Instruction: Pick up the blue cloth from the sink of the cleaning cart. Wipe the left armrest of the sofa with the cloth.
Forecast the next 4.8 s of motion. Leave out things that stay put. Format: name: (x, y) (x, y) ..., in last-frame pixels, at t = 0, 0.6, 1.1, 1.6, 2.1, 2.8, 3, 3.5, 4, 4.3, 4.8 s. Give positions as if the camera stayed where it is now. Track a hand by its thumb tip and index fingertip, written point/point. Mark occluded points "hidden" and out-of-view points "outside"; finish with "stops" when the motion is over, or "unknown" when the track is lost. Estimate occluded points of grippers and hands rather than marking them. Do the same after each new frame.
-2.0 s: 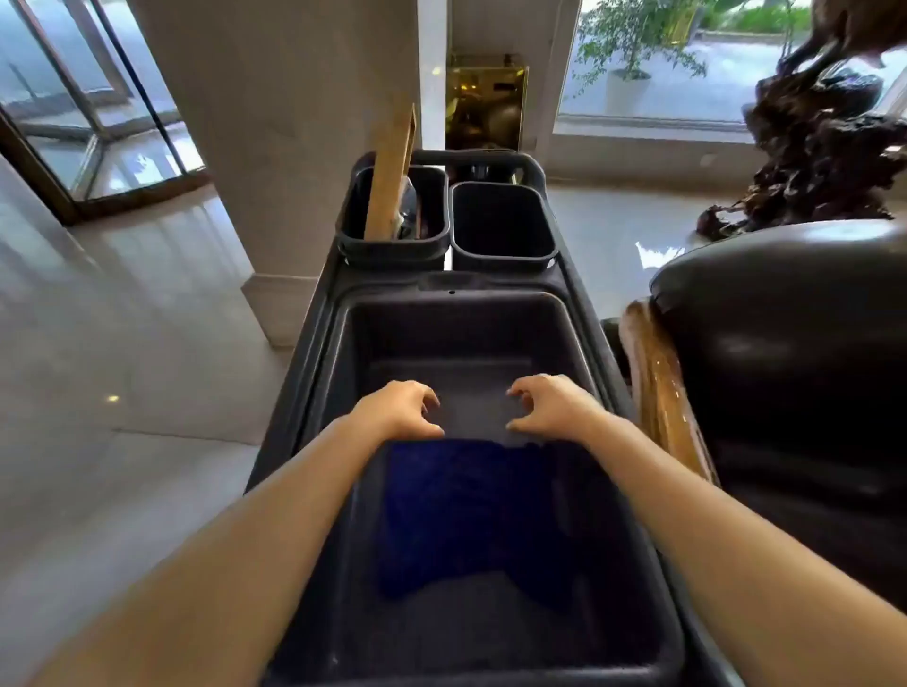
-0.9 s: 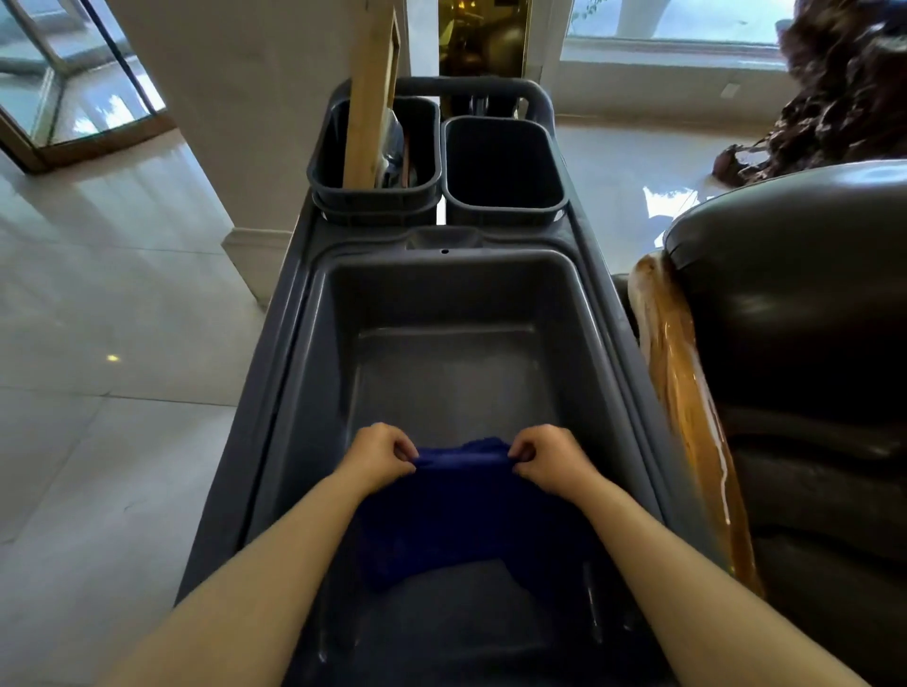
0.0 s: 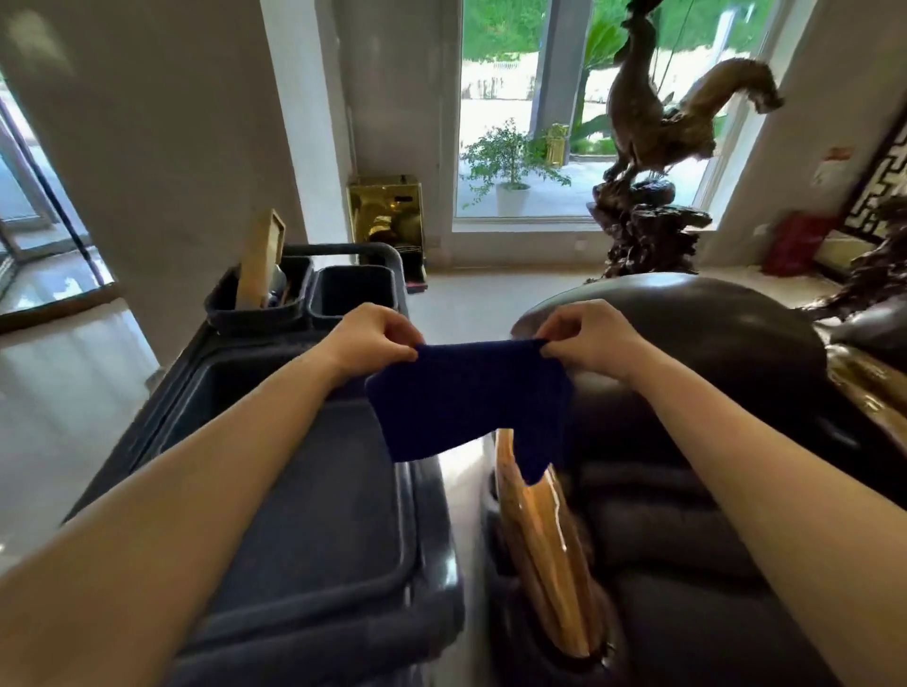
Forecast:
blue cloth: (475, 391) (653, 573) (582, 571) (560, 541) (545, 501) (528, 419) (521, 401) (520, 396) (520, 399) (521, 407) (544, 406)
left hand: (414, 357)/(426, 351) (583, 549)/(593, 542) (535, 550)/(546, 548) (559, 552)/(543, 523) (543, 507)/(531, 483) (525, 422)/(522, 403) (519, 403)/(513, 384) (518, 403)/(511, 381) (515, 403)/(508, 386) (510, 412)/(509, 399) (523, 400)/(528, 396)
right hand: (546, 356)/(538, 347) (692, 542)/(692, 534) (610, 551)/(605, 544) (567, 549)/(577, 521) (550, 504)/(558, 478) (526, 421)/(535, 398) (522, 400)/(527, 380) (526, 397)/(525, 377) (526, 398)/(524, 384) (532, 409)/(530, 397) (557, 404)/(554, 400)

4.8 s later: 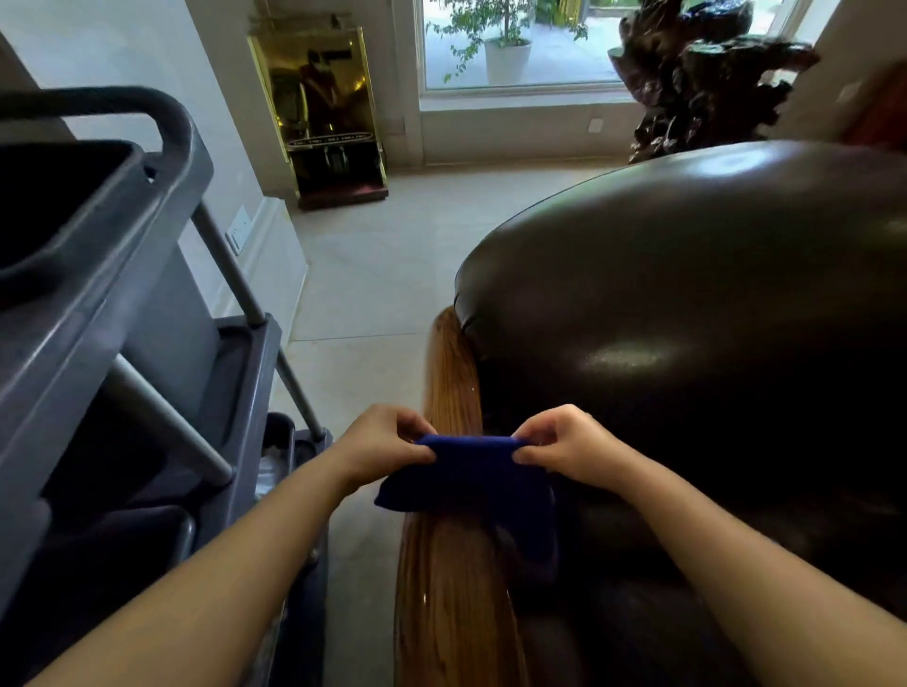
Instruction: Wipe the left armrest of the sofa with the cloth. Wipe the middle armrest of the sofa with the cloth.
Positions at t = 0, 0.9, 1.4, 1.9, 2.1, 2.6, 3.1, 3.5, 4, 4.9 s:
blue cloth: (475, 479) hidden hidden hidden hidden outside outside outside outside outside

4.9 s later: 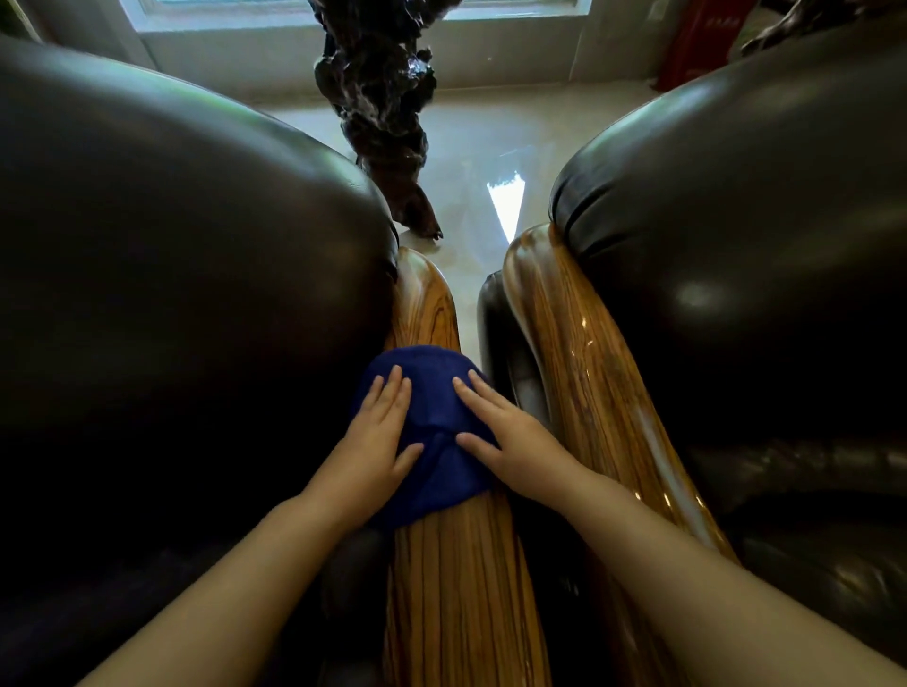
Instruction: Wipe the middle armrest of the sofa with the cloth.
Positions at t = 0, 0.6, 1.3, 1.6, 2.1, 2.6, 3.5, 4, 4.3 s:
blue cloth: (432, 432) (432, 422) outside hidden hidden outside outside outside (700, 619)
left hand: (424, 437)/(405, 368) (408, 421)/(414, 373) outside/(597, 646) unknown
right hand: (455, 434)/(454, 372) (459, 413)/(454, 384) outside/(828, 644) unknown

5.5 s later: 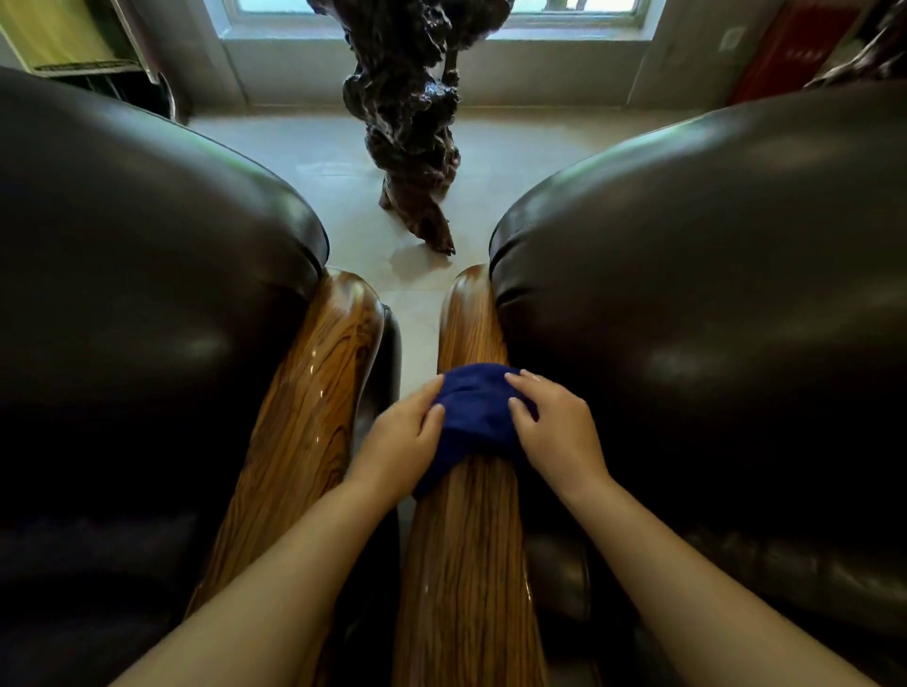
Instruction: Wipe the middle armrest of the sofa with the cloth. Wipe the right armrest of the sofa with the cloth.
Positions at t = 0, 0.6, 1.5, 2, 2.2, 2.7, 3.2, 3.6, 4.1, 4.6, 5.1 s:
blue cloth: (475, 414) (473, 383) (499, 458) hidden hidden hidden hidden hidden hidden hidden outside
left hand: (443, 405)/(443, 367) (457, 390)/(444, 352) (471, 425)/(483, 394) unknown
right hand: (507, 396)/(505, 365) (487, 381)/(495, 344) (573, 430)/(578, 414) unknown

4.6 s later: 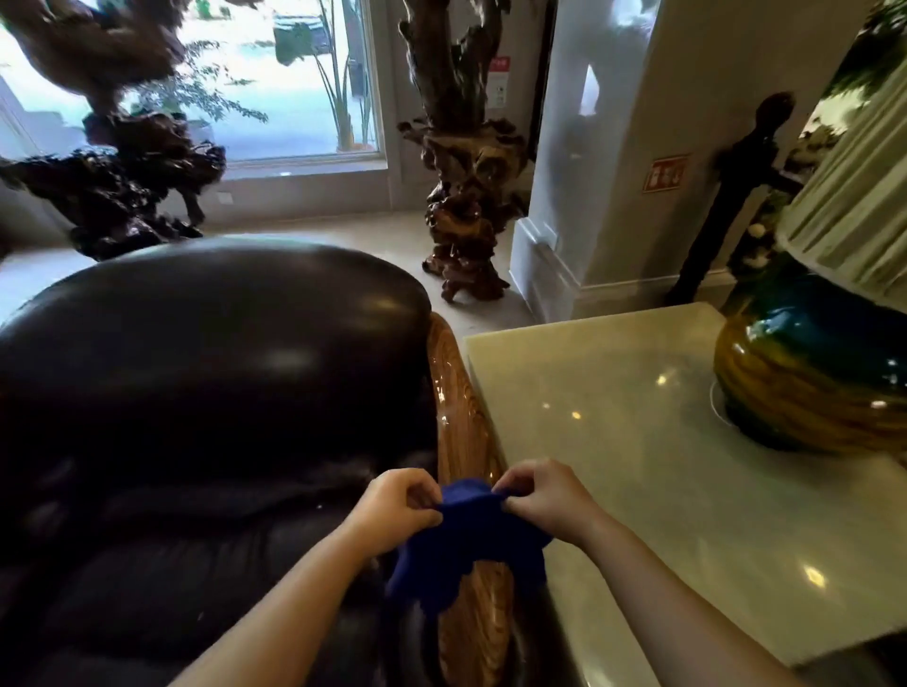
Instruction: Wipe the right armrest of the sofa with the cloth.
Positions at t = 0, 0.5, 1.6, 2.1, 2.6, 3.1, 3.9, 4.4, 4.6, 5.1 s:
blue cloth: (468, 535) (467, 530) (458, 435) (452, 393) (451, 374) (451, 374) (449, 374) (455, 388) (460, 383) (491, 310)
left hand: (437, 519)/(441, 509) (447, 509)/(452, 501) (450, 440)/(434, 416) (446, 398)/(431, 375) (446, 372)/(433, 346) (446, 364)/(442, 340) (441, 372)/(440, 350) (444, 376)/(444, 373) (436, 365)/(441, 362) (433, 298)/(443, 292)
right hand: (501, 504)/(485, 497) (487, 508)/(484, 504) (459, 431)/(467, 405) (455, 390)/(465, 366) (458, 366)/(462, 347) (461, 367)/(459, 353) (458, 368)/(462, 356) (475, 379)/(471, 376) (486, 368)/(480, 366) (525, 279)/(514, 273)

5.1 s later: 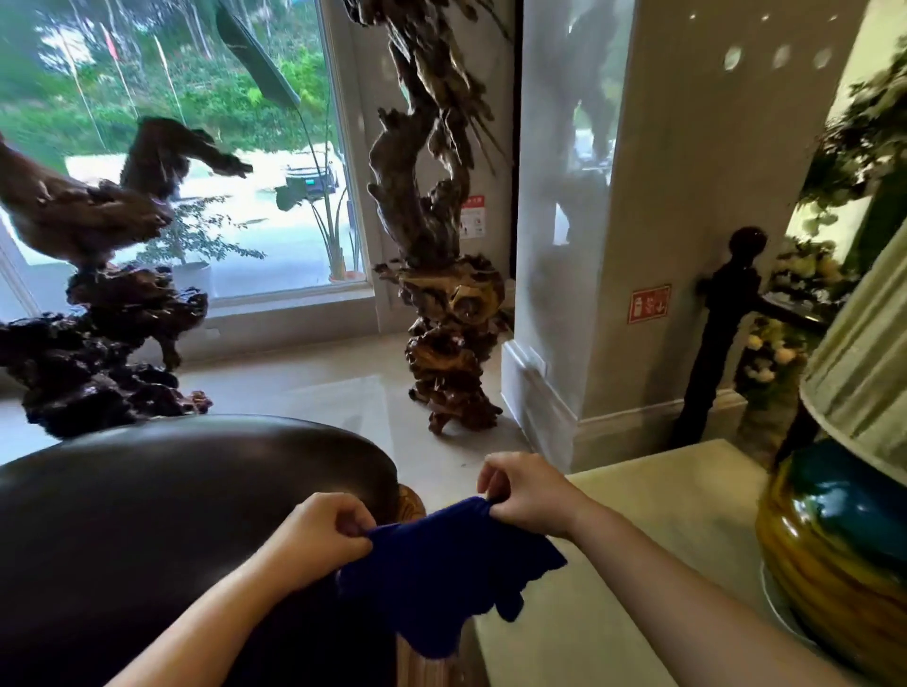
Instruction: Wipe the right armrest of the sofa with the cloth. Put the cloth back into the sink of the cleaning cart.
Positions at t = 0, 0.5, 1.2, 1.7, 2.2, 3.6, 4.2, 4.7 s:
blue cloth: (446, 567) outside hidden hidden hidden hidden hidden hidden
left hand: (360, 550)/(372, 544) outside unknown
right hand: (495, 506)/(480, 496) (196, 501)/(167, 498) unknown

